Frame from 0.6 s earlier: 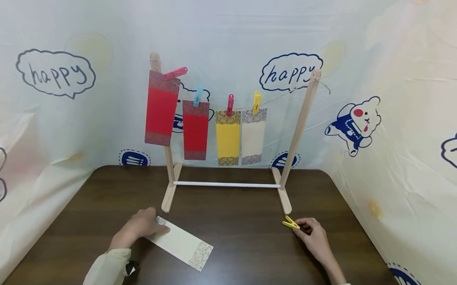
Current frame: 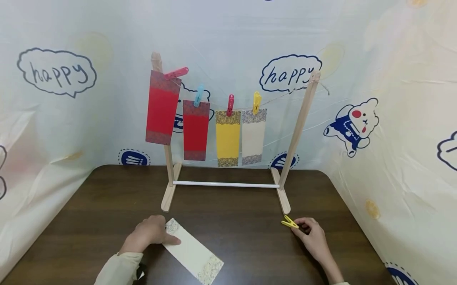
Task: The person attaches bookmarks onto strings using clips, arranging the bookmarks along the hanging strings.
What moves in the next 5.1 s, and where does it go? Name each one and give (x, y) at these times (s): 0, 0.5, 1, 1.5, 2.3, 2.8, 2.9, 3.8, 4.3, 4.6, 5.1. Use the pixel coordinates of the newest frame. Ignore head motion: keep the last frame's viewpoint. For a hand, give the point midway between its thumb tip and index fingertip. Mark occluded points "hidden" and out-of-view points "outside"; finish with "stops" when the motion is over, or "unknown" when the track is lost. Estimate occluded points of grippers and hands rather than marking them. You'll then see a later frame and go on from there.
cream bookmark with patterned ends: (191, 252) (199, 225) (193, 223) (195, 230) (209, 223) (202, 219) (201, 218) (218, 209) (231, 200) (242, 194) (254, 179)
yellow plastic clip: (290, 222) (291, 221) (295, 216) (304, 213) (324, 177) (328, 169) (328, 167) (333, 148) (334, 143) (333, 136) (326, 128)
left hand: (165, 235) (177, 201) (179, 196) (187, 199) (202, 197) (199, 194) (198, 193) (216, 185) (229, 176) (240, 169) (252, 152)
right hand: (286, 226) (287, 225) (291, 218) (298, 216) (316, 179) (320, 167) (319, 165) (325, 144) (327, 137) (327, 130) (318, 123)

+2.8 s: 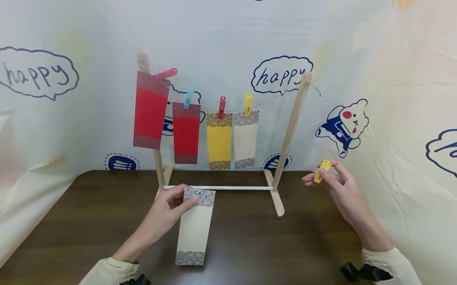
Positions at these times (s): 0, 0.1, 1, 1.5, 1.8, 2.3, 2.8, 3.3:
cream bookmark with patterned ends: (194, 226) (192, 226) (211, 216) (224, 205) (235, 199) (247, 183) (270, 158) hidden
yellow plastic clip: (322, 171) (322, 169) (328, 150) (327, 145) (327, 138) (318, 130) (305, 107) hidden
left hand: (190, 200) (189, 199) (208, 190) (221, 180) (233, 172) (245, 155) (259, 134) unknown
right hand: (313, 169) (312, 167) (318, 146) (321, 139) (320, 132) (311, 125) (298, 103) unknown

